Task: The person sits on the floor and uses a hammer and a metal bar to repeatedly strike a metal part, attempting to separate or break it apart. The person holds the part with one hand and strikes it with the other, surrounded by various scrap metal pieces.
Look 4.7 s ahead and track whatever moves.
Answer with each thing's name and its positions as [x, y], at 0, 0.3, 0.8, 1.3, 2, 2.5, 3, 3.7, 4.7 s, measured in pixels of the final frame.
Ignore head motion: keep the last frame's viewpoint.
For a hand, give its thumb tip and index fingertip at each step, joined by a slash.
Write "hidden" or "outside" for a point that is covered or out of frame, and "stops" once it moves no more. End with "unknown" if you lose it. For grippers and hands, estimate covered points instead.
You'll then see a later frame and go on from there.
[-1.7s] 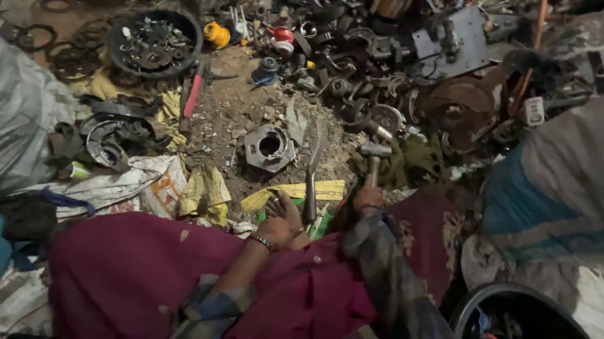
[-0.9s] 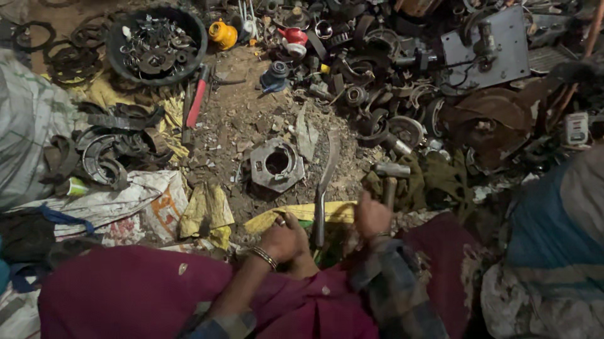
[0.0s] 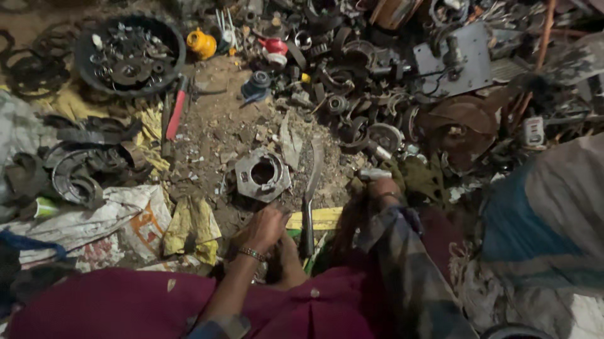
steel-headed hammer: [377, 176] [382, 172] [381, 195] [365, 199] [368, 205] stops
long curved metal blade: [311, 193] [311, 193] [311, 193] [311, 193] [314, 184] [316, 190] [311, 176] [366, 157] [410, 180]
small curved metal part: [285, 213] [287, 201] [287, 202] [267, 200] [275, 170] [266, 180] [264, 173] [268, 177] [265, 180]
left hand: [288, 216]/[285, 214] [292, 212]/[289, 210] [294, 215]/[292, 212] [279, 210]/[278, 201] [272, 179]/[269, 170] [254, 181]/[251, 173] [259, 185]/[253, 164] [265, 189]/[257, 175] [261, 187]/[258, 178]
right hand: [363, 180]/[371, 177] [361, 176]/[368, 173] [423, 214]/[432, 213] [361, 204]/[368, 203] [301, 223]/[315, 218] [315, 209]/[311, 219] [308, 208]/[312, 202] [316, 209]/[319, 206] [324, 206]/[324, 204]

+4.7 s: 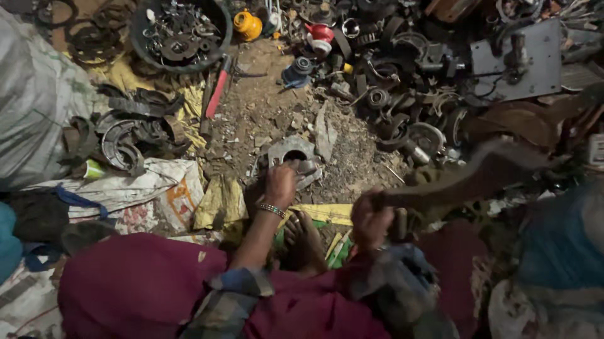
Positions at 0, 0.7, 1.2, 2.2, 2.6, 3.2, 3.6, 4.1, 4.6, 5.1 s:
long curved metal blade: [458, 186] [332, 167] [342, 164] [367, 123] [345, 158] [387, 116] [347, 149] [363, 136] [361, 133] [353, 123]
left hand: [297, 174]/[296, 164] [294, 176]/[296, 165] [295, 175]/[298, 163] [301, 181]/[302, 170] [296, 173]/[300, 165] [297, 177]/[296, 174] [289, 181]/[290, 182] [293, 181]/[295, 176] [290, 181]/[292, 173] [295, 176]/[300, 166]
right hand: [358, 201]/[358, 199] [342, 205]/[354, 198] [345, 204]/[355, 204] [359, 200]/[365, 197] [346, 198]/[354, 194] [363, 193]/[367, 191] [347, 197]/[356, 194] stops

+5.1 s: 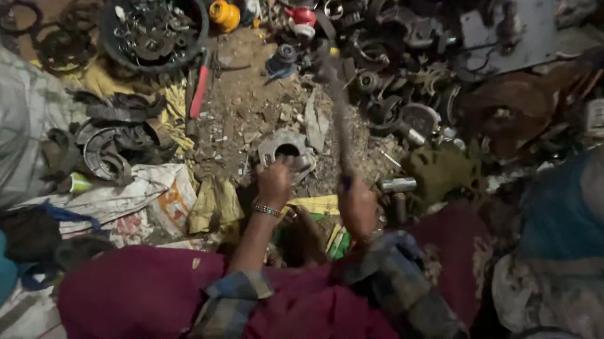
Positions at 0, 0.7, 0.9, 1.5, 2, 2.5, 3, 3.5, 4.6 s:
long curved metal blade: [340, 121] [339, 147] [341, 151] [410, 125] [418, 153] [421, 174] [377, 138] [341, 147] [333, 143]
small curved metal part: [296, 163] [299, 168] [299, 174] [303, 175] [303, 172] [301, 169] [302, 161] [302, 164] [297, 171]
right hand: [343, 195]/[351, 193] [342, 198]/[349, 188] [345, 196]/[354, 188] [363, 190]/[369, 187] [357, 191]/[364, 188] [352, 188]/[357, 185] [345, 189]/[353, 182] [341, 187]/[349, 181] [343, 185]/[351, 186]

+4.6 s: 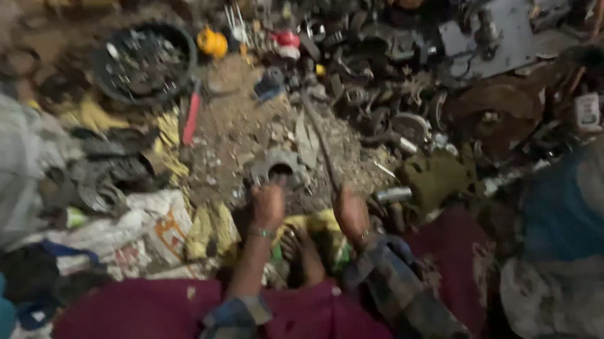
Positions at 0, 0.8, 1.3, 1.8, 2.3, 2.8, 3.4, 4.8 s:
long curved metal blade: [322, 151] [324, 160] [333, 164] [321, 175] [311, 183] [308, 179] [331, 149] [331, 144]
right hand: [334, 192]/[342, 192] [329, 209]/[338, 206] [333, 211]/[344, 209] [331, 215]/[339, 210] [331, 214]/[340, 205] [327, 215]/[334, 206] [337, 209]/[345, 201] [341, 205]/[350, 199]

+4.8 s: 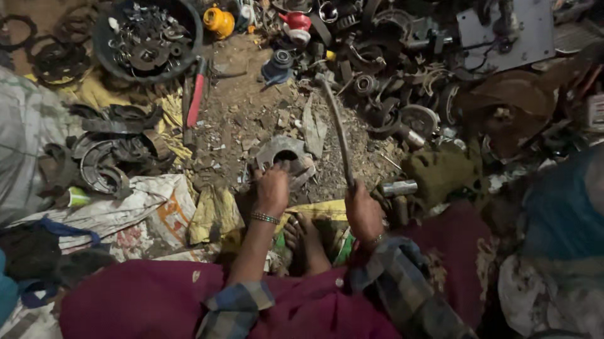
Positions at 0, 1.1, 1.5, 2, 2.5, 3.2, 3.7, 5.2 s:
long curved metal blade: [341, 137] [337, 159] [338, 174] [336, 174] [335, 172] [337, 149] [351, 160] [383, 171]
left hand: [284, 177]/[289, 163] [303, 178]/[283, 147] [299, 168]/[293, 161] [288, 169]/[279, 152] [289, 165]/[283, 163] [296, 167]/[293, 169] [298, 167]/[293, 179] [301, 172]/[297, 179]
right hand: [349, 198]/[358, 192] [340, 205]/[349, 202] [332, 210]/[339, 205] [330, 211]/[339, 207] [332, 209]/[338, 205] [335, 215]/[343, 200] [340, 217]/[349, 204] [353, 217]/[359, 214]

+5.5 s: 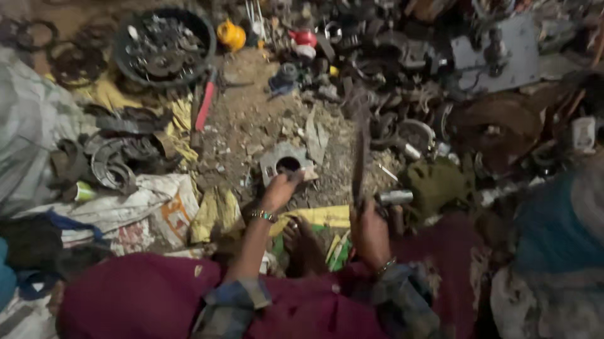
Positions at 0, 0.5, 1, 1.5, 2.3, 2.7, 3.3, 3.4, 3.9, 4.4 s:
long curved metal blade: [361, 155] [358, 152] [376, 139] [360, 149] [320, 181] [343, 168] [334, 176] [332, 176] [336, 163] [332, 169]
small curved metal part: [304, 175] [302, 176] [302, 177] [302, 179] [299, 182] [292, 174] [289, 172] [292, 171] [285, 170] [297, 171]
left hand: [302, 177]/[296, 185] [302, 176]/[293, 188] [300, 178]/[293, 193] [299, 180]/[291, 193] [302, 180]/[297, 185] [281, 171]/[280, 195] [279, 172]/[268, 177] [281, 172]/[267, 170] [305, 194]/[295, 183] [305, 197]/[300, 194]
right hand: [355, 219]/[364, 211] [347, 220]/[356, 217] [358, 217]/[367, 209] [353, 217]/[362, 212] [339, 225]/[344, 218] [341, 219]/[350, 209] [331, 222]/[339, 216] [331, 223]/[339, 220] [337, 215]/[345, 205] [331, 212]/[338, 205]

